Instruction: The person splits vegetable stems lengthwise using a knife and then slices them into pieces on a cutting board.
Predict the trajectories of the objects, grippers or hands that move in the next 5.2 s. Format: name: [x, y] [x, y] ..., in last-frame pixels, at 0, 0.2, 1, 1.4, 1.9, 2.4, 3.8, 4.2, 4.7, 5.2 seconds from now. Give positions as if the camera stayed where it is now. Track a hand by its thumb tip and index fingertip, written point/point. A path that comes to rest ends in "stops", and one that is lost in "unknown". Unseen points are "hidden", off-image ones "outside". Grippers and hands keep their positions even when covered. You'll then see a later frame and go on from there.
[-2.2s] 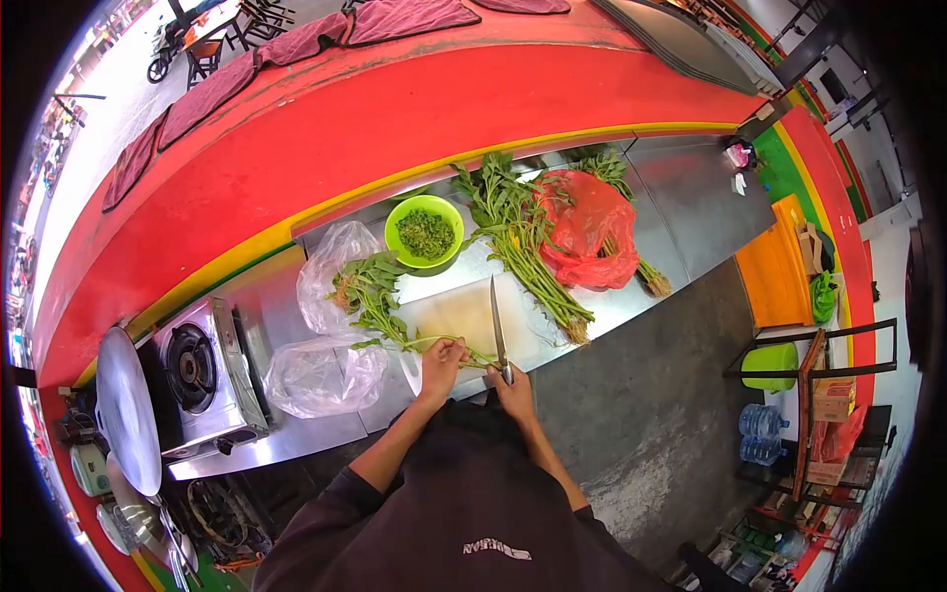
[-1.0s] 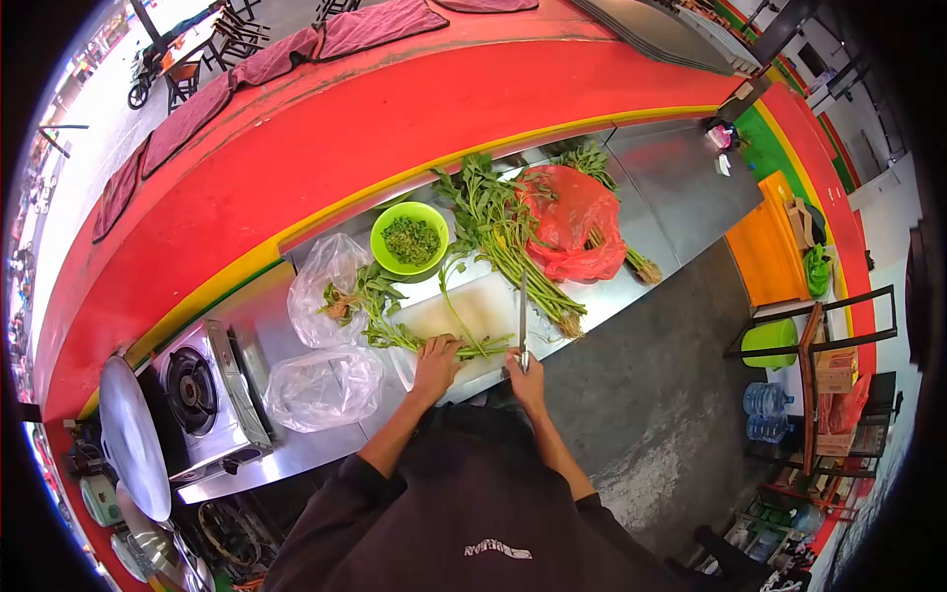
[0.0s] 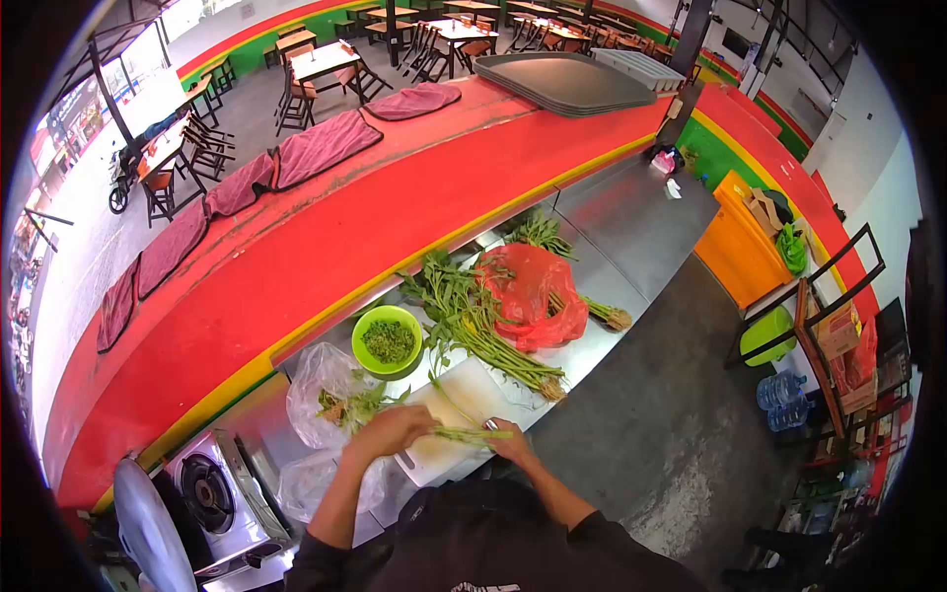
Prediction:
kitchen knife: [471, 410] [465, 419] [470, 421] [467, 421] [473, 420] [472, 416] [475, 432] [481, 428] [485, 426] [476, 438]
single leafy green stem: [447, 397] [447, 397] [447, 397] [447, 397] [447, 397] [447, 397] [426, 407] [440, 394] [440, 388] [445, 406]
small bunch of leafy greens: [392, 420] [420, 370] [468, 326] [460, 328] [460, 328] [460, 328] hidden hidden hidden hidden
left hand: [433, 433]/[437, 426] [452, 380]/[465, 372] [486, 365]/[492, 348] [439, 376]/[442, 366] [427, 367]/[422, 357] [320, 415]/[311, 413] [446, 436]/[447, 434] [451, 420]/[451, 419] [447, 423]/[453, 422] [455, 445]/[458, 448]
right hand: [481, 433]/[486, 427] [475, 442]/[481, 436] [476, 444]/[484, 439] [474, 445]/[483, 439] [483, 449]/[495, 447] [474, 443]/[480, 442] [492, 455]/[493, 460] [496, 452]/[495, 457] [500, 451]/[499, 460] [497, 459]/[499, 470]

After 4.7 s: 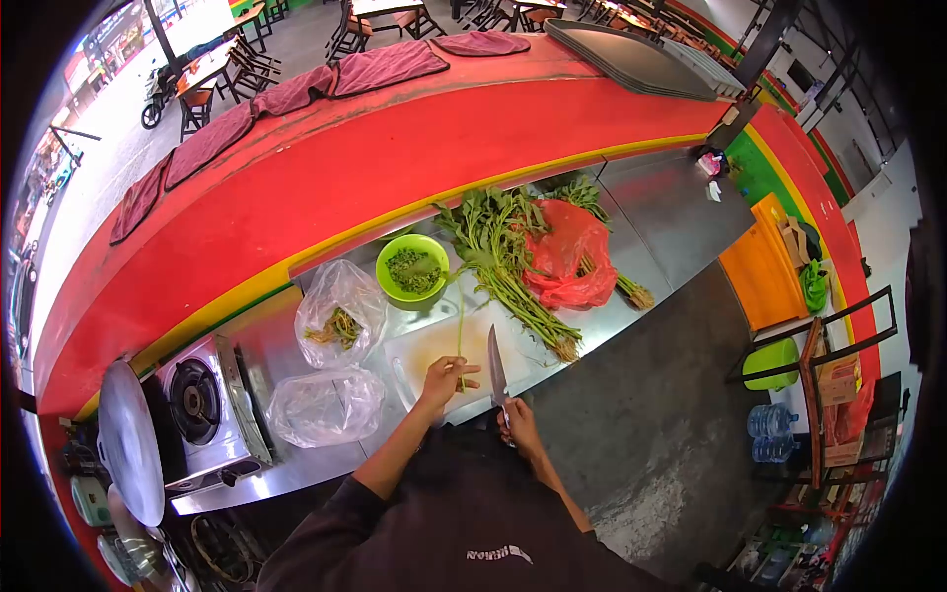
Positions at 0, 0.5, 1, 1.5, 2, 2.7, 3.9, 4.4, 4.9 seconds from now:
kitchen knife: [497, 370] [486, 381] [482, 385] stops
single leafy green stem: [460, 323] [460, 344] [460, 347] [457, 347] [457, 346] [457, 345] [455, 339] stops
left hand: [461, 358]/[466, 360] [462, 385]/[464, 389] [463, 391]/[462, 398] [461, 392]/[461, 399] [461, 392]/[461, 400] [455, 386]/[461, 387] [450, 382]/[455, 382] stops
right hand: [507, 399]/[504, 409] [503, 407]/[502, 419] [501, 409]/[499, 421] stops

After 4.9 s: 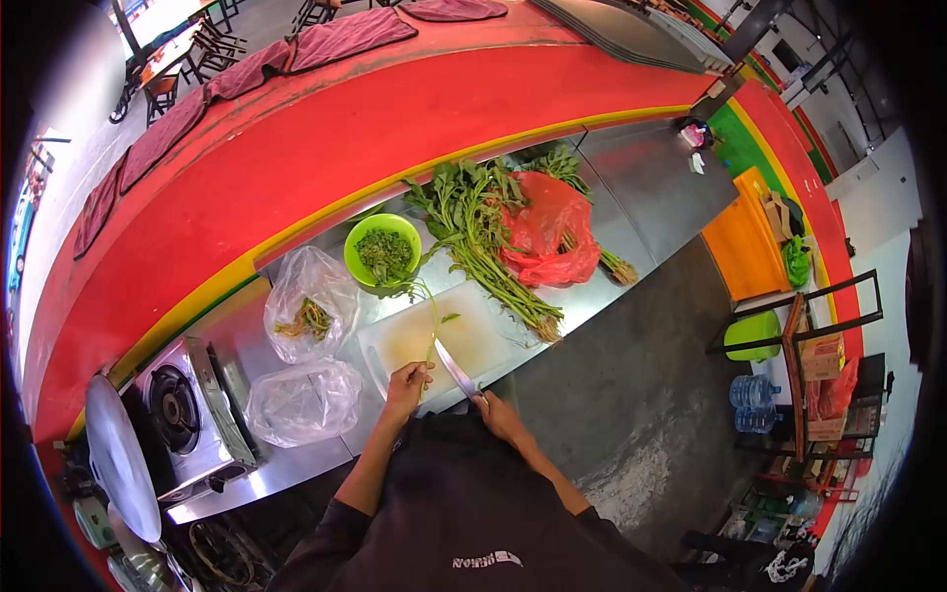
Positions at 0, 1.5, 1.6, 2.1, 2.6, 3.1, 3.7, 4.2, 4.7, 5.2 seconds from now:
left hand: [427, 367]/[434, 368] [435, 362]/[438, 359] [434, 356]/[436, 351] [421, 367]/[413, 362] [423, 383]/[410, 378] [430, 354]/[424, 349] [424, 349]/[420, 347] stops
right hand: [476, 397]/[484, 403] [477, 399]/[487, 408] [478, 399]/[488, 408] [490, 398]/[490, 408] [488, 397]/[485, 410] [485, 396]/[481, 409] [469, 394]/[472, 406] [471, 394]/[473, 407] [471, 395]/[470, 413] [469, 395]/[466, 413]

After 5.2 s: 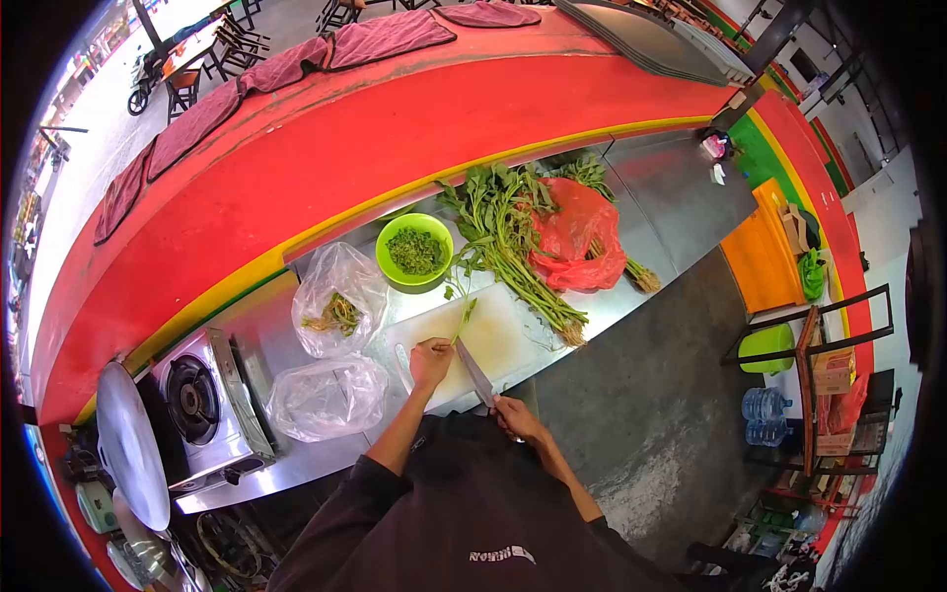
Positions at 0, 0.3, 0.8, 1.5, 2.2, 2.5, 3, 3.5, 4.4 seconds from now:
single leafy green stem: [463, 318] [461, 318] [458, 317] [455, 318] [455, 319] [453, 318] [451, 318] [451, 319] [450, 346]
left hand: [450, 347]/[447, 341] [450, 347]/[447, 342] [449, 348]/[445, 343] [448, 347]/[445, 343] [448, 347]/[446, 345] [442, 346]/[442, 345] [443, 345]/[442, 344] [443, 345]/[444, 342] [440, 372]/[437, 367]

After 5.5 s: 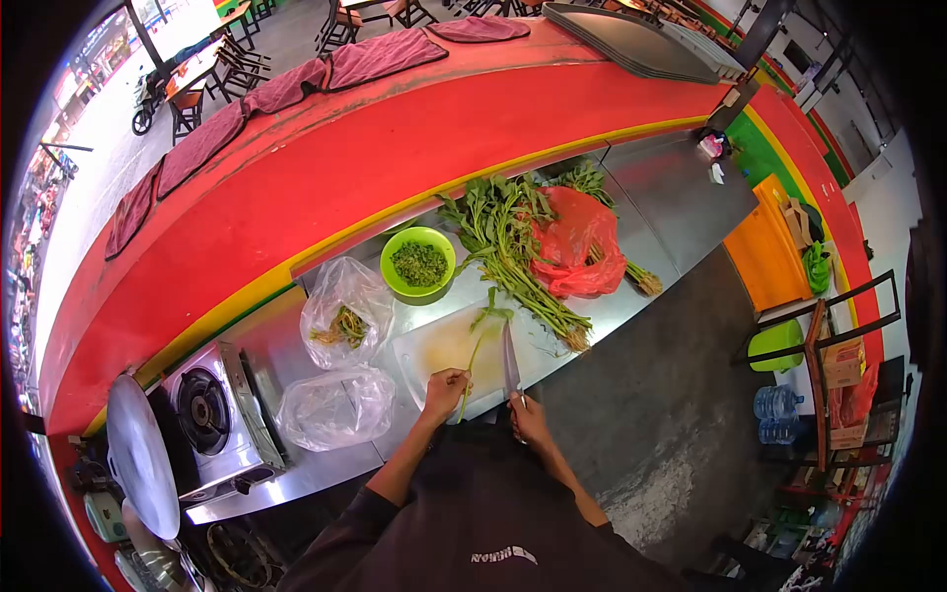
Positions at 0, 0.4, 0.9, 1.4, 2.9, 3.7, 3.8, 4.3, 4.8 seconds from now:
kitchen knife: [511, 363] [507, 372] [496, 384] [496, 385] [497, 389] [495, 382] [495, 383] [505, 378] [500, 390]
right hand: [514, 393]/[510, 407] [515, 401]/[513, 417] [512, 407]/[510, 424] [512, 406]/[512, 425] [507, 408]/[509, 421] [507, 407]/[512, 424] [510, 408]/[513, 426] [516, 405]/[519, 422] [513, 415]/[516, 431]

